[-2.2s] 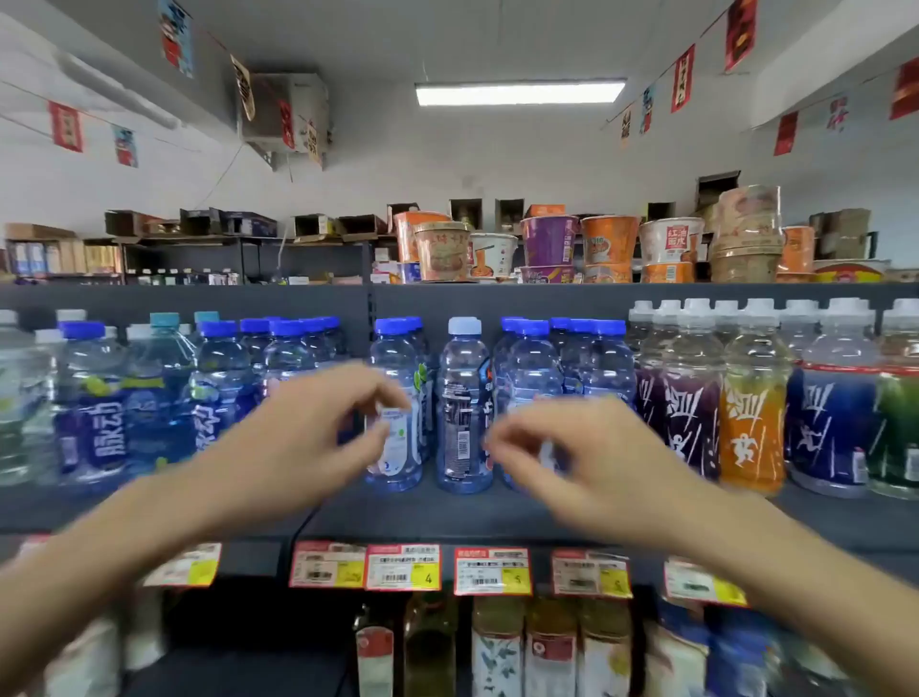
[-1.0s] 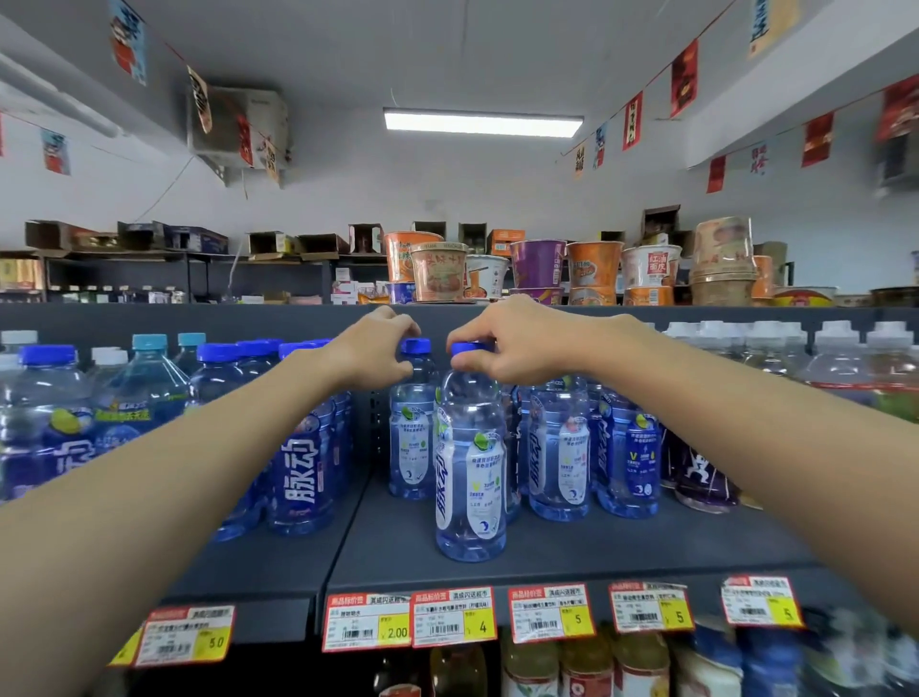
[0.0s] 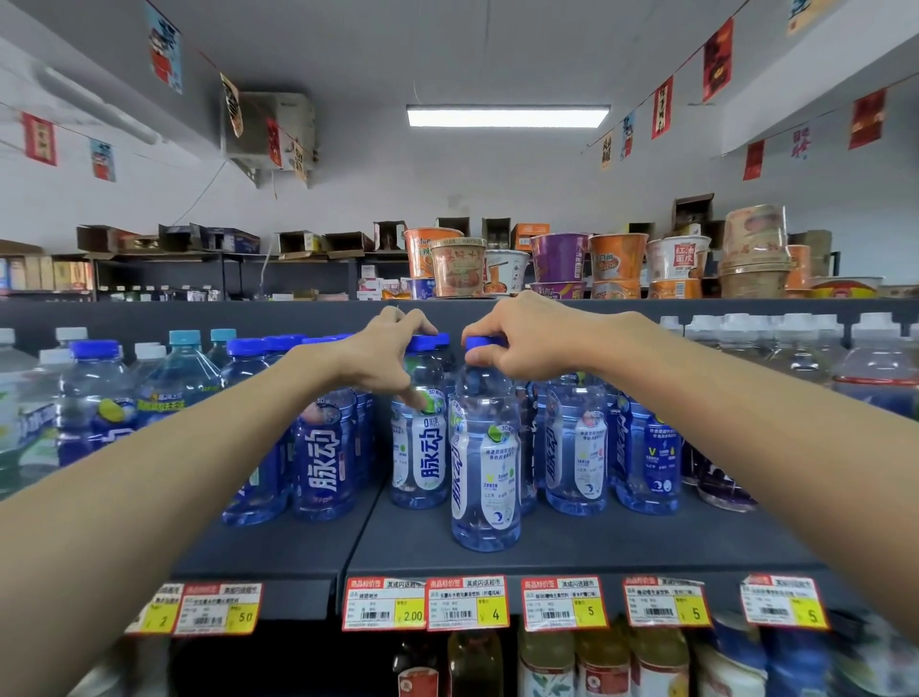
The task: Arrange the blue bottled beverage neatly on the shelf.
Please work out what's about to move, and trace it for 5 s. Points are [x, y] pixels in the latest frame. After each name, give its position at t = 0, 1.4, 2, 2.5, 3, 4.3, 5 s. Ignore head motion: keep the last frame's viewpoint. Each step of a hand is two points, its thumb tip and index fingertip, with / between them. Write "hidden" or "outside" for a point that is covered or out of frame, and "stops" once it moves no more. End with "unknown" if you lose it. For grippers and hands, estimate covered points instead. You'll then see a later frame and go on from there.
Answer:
blue bottle with white lime label: [485, 448] [480, 449] [435, 453] [423, 453] [423, 456] [413, 457] [413, 457]
blue bottle with white lime label: [421, 427] [425, 426] hidden hidden hidden [458, 434] [458, 434]
blue bottle with dark label and pale cap: [505, 435] [505, 435] [505, 435] [505, 435] [504, 427] [603, 451] [600, 449]
left hand: [430, 405]/[433, 332] [433, 379]/[438, 323] [438, 430]/[431, 331] [419, 441]/[413, 328] [427, 378]/[430, 329] [528, 381]/[494, 338] [529, 384]/[517, 335]
right hand: [465, 351]/[479, 363] [467, 348]/[451, 349] [426, 401]/[442, 359] [421, 457]/[422, 413] [490, 348]/[504, 354] [586, 353]/[583, 358] [585, 353]/[570, 343]

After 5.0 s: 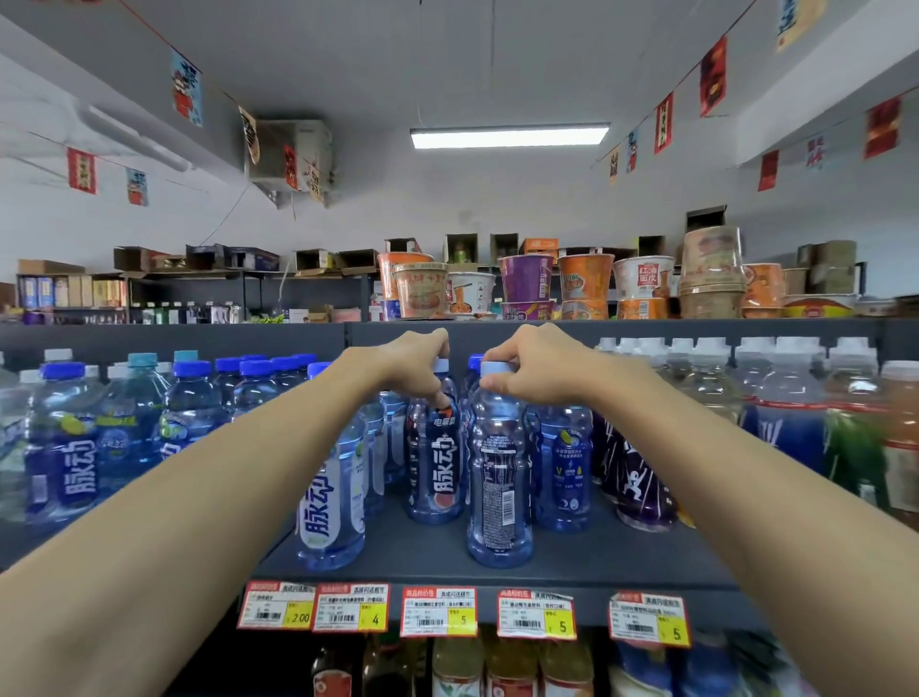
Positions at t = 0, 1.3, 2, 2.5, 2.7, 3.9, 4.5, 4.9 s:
blue bottle with white lime label: [332, 474] [332, 474] [331, 470] [329, 470] [325, 472] [338, 444] stops
blue bottle with dark label and pale cap: [498, 467] [496, 467] [437, 472] [416, 472] [412, 471] [412, 472] [429, 482] [429, 482]
blue bottle with dark label and pale cap: [435, 443] [425, 440] [403, 443] hidden hidden hidden hidden hidden
blue bottle with white peach label: [495, 451] [495, 451] [495, 451] [495, 451] [495, 451] [493, 445] [571, 467] [569, 466]
left hand: [448, 404]/[442, 358] [442, 387]/[440, 345] [368, 400]/[363, 352] [357, 398]/[351, 356] [356, 397]/[348, 355] [428, 378]/[427, 362] [500, 354]/[492, 324] [509, 411]/[495, 351]
right hand: [480, 377]/[477, 366] [473, 374]/[476, 369] [417, 446]/[425, 358] [393, 448]/[410, 359] [389, 449]/[408, 362] [485, 371]/[490, 356] [564, 370]/[554, 362] [564, 376]/[560, 369]

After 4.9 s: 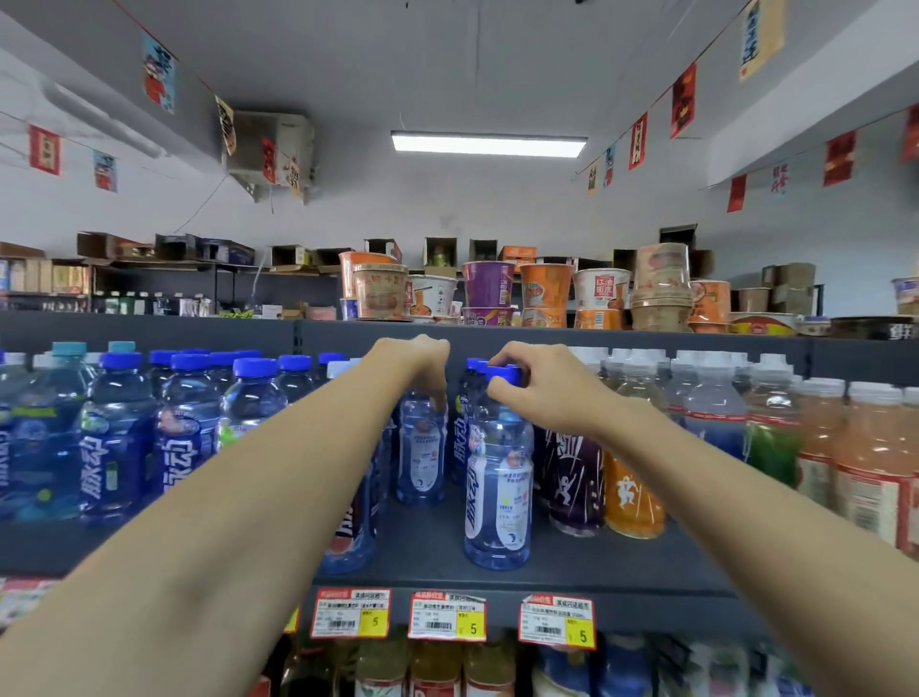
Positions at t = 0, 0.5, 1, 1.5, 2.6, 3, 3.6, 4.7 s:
blue bottle with dark label and pale cap: [353, 496] [353, 496] [353, 496] [353, 496] [340, 474] [339, 473] [347, 471] [347, 471]
blue bottle with white peach label: [498, 470] [498, 469] [499, 470] [500, 471] [445, 471] [434, 470] [432, 472] [427, 477]
blue bottle with white peach label: [421, 435] [422, 439] [433, 448] [433, 448] [396, 440] [396, 440] hidden hidden
blue bottle with blue lemon label: [499, 455] [499, 455] [499, 455] [499, 455] [499, 455] [499, 455] [499, 455] [575, 472]
left hand: [447, 413]/[439, 354] [445, 373]/[430, 367] [458, 370]/[416, 374] [451, 429]/[425, 379] [377, 361]/[392, 373] [374, 361]/[391, 377] [419, 369]/[434, 360] [521, 358]/[514, 336]
right hand: [493, 381]/[492, 373] [492, 382]/[493, 372] [489, 382]/[493, 372] [490, 381]/[493, 373] [425, 395]/[422, 363] [414, 404]/[423, 360] [470, 359]/[469, 327] [565, 380]/[558, 361]

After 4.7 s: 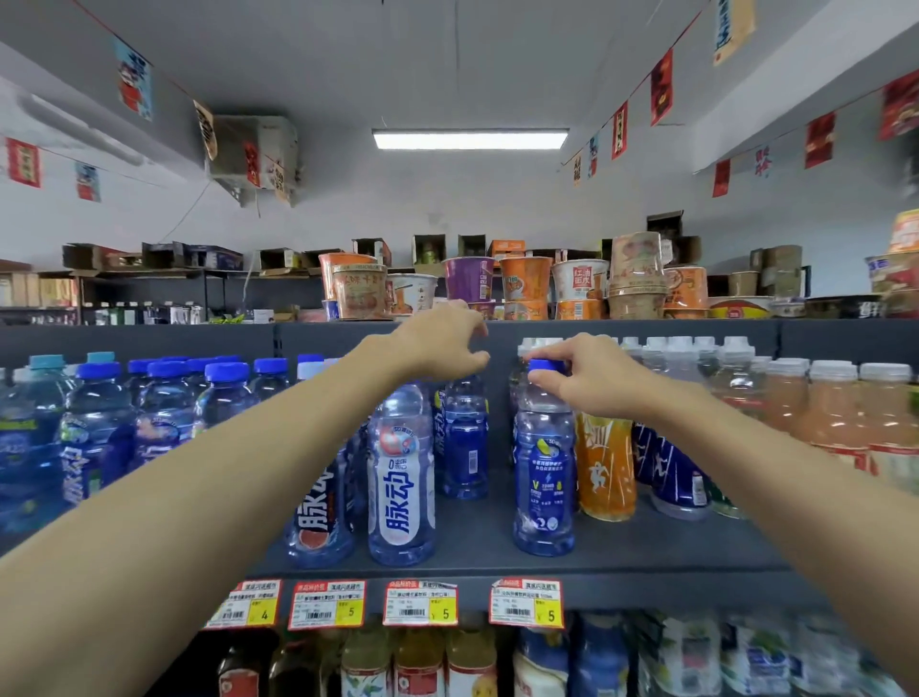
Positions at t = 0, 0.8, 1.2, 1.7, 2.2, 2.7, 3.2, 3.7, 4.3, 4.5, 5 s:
blue bottle with blue lemon label: [544, 460] [551, 461] [549, 461] [548, 462] [548, 461] [528, 462] [490, 462] [476, 463] stops
left hand: [487, 351]/[482, 331] [492, 377]/[470, 350] [483, 371]/[480, 358] [480, 419]/[478, 364] [477, 419]/[479, 361] [455, 352]/[451, 344] [431, 385]/[427, 368] [434, 385]/[427, 367] [433, 388]/[429, 372] [433, 389]/[430, 371] [433, 385]/[430, 361]
right hand: [529, 371]/[524, 353] [529, 372]/[525, 369] [526, 371]/[522, 358] [527, 371]/[523, 354] [528, 372]/[524, 355] [494, 386]/[506, 366] [480, 438]/[486, 362] [475, 452]/[458, 357] [460, 437]/[452, 359] [460, 438]/[452, 360] [462, 435]/[457, 348]

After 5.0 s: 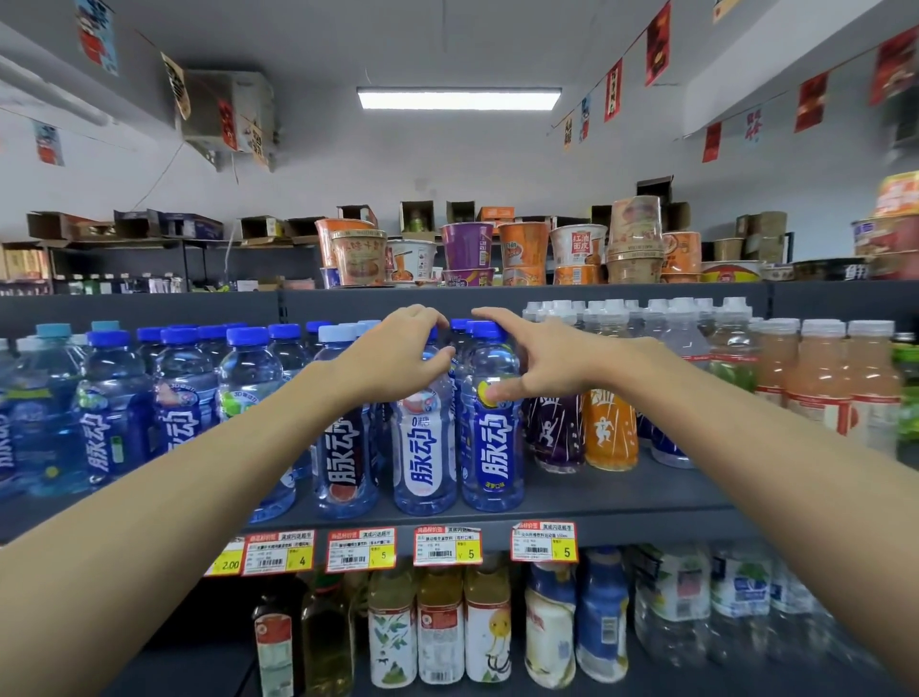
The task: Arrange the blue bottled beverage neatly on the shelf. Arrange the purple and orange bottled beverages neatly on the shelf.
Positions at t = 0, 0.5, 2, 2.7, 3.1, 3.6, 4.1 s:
purple drink bottle with white cap: [556, 395] [563, 393] [650, 401] stops
left hand: [452, 346]/[446, 323] [505, 325]/[502, 319] [570, 339]/[559, 305] [588, 354]/[556, 304] [573, 362]/[554, 302] [574, 366]/[547, 300] [570, 361]/[552, 294]
right hand: [483, 392]/[473, 310] [556, 367]/[549, 324] [630, 323]/[615, 294] stops

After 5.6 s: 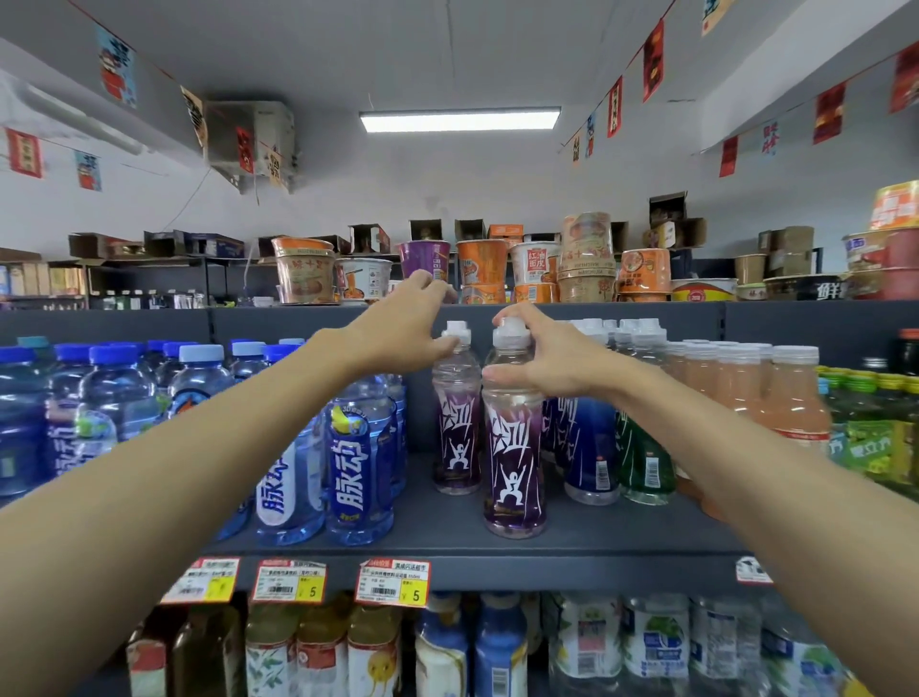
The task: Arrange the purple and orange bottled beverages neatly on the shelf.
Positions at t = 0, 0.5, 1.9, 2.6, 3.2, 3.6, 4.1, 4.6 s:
purple drink bottle with white cap: [513, 430] [441, 432] [448, 438] stops
orange drink bottle with white cap: hidden [506, 418] [511, 414] [586, 431] [613, 430] stops
left hand: [460, 337]/[452, 292] [435, 355]/[438, 318] [471, 366]/[462, 307] [523, 310]/[526, 273] [541, 378]/[526, 318] [544, 390]/[522, 331] [542, 366]/[528, 340] [515, 348]/[531, 322]
right hand: [481, 369]/[492, 321] [423, 432]/[447, 373] [491, 357]/[520, 303] [562, 386]/[571, 312] [579, 385]/[595, 311] stops

